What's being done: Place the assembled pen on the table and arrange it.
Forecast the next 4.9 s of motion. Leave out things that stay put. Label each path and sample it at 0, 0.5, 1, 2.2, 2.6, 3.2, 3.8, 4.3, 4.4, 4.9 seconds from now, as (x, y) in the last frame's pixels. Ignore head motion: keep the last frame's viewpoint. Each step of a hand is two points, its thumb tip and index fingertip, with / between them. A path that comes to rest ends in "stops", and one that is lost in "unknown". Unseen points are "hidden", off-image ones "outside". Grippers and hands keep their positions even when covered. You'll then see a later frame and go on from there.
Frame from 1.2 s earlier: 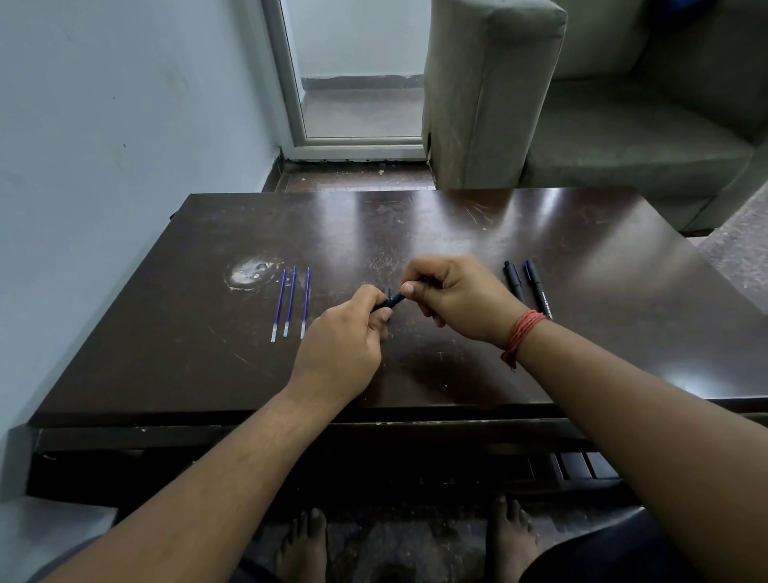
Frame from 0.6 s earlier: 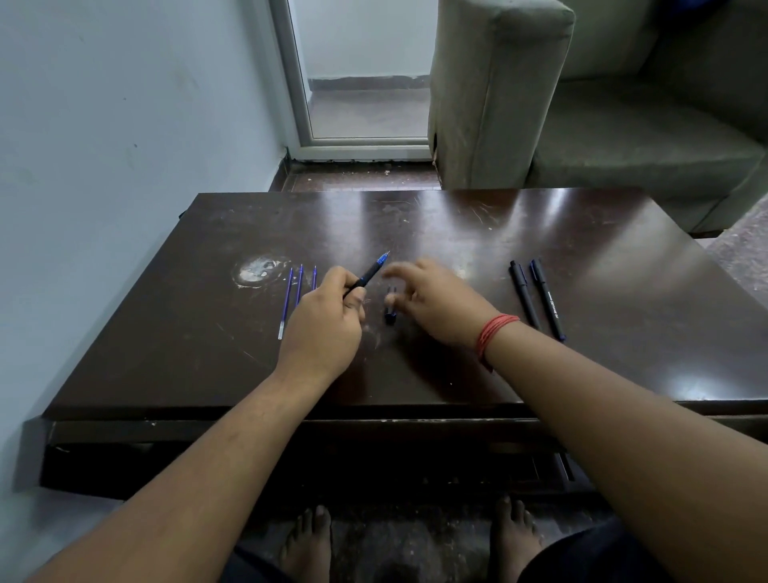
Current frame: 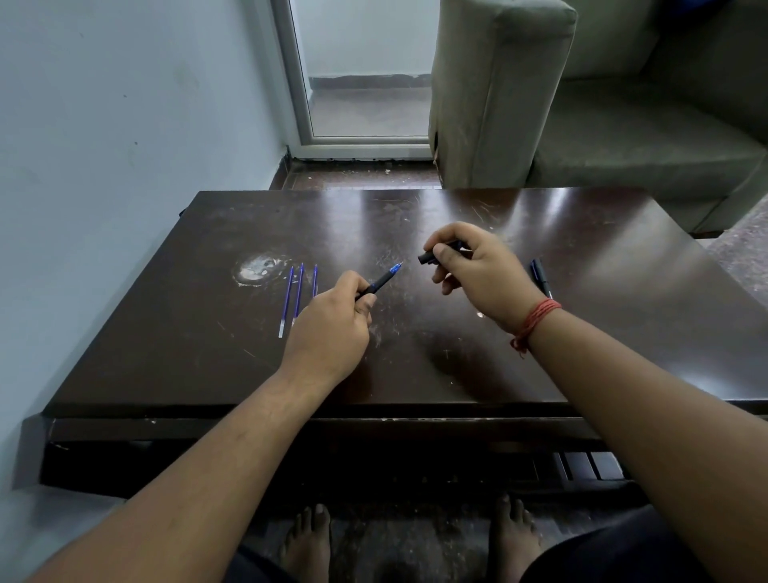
black pen with blue tip: (366, 292) (378, 299) (373, 300) (494, 309) stops
black pen cap: (442, 251) (418, 273) (402, 278) (486, 270) stops
black capped pen: (525, 289) (525, 289) (525, 289) (525, 289) (525, 289) (505, 269) (504, 301) stops
black pen with white lettering: (541, 280) (541, 280) (541, 280) hidden (557, 323) (534, 310) (512, 298) stops
three blue pen refills: (298, 297) (298, 297) (298, 297) (298, 297) (298, 297) (298, 297) (298, 297) (314, 280) (318, 280) (329, 284)
left hand: (366, 293)/(367, 300) (381, 300)/(383, 303) (374, 300)/(375, 307) (404, 315)/(401, 301) (403, 312)/(399, 298) (398, 309)/(395, 297) (267, 301)/(270, 264) (309, 315)/(316, 278) (316, 313)/(320, 279) (313, 329)/(335, 292)
right hand: (442, 249)/(430, 251) (414, 274)/(407, 271) (395, 278)/(391, 272) (489, 276)/(497, 275) (513, 257)/(548, 244) (486, 288)/(512, 272) (352, 336)/(353, 304) (312, 326)/(308, 292) (320, 324)/(311, 289) (338, 332)/(324, 304)

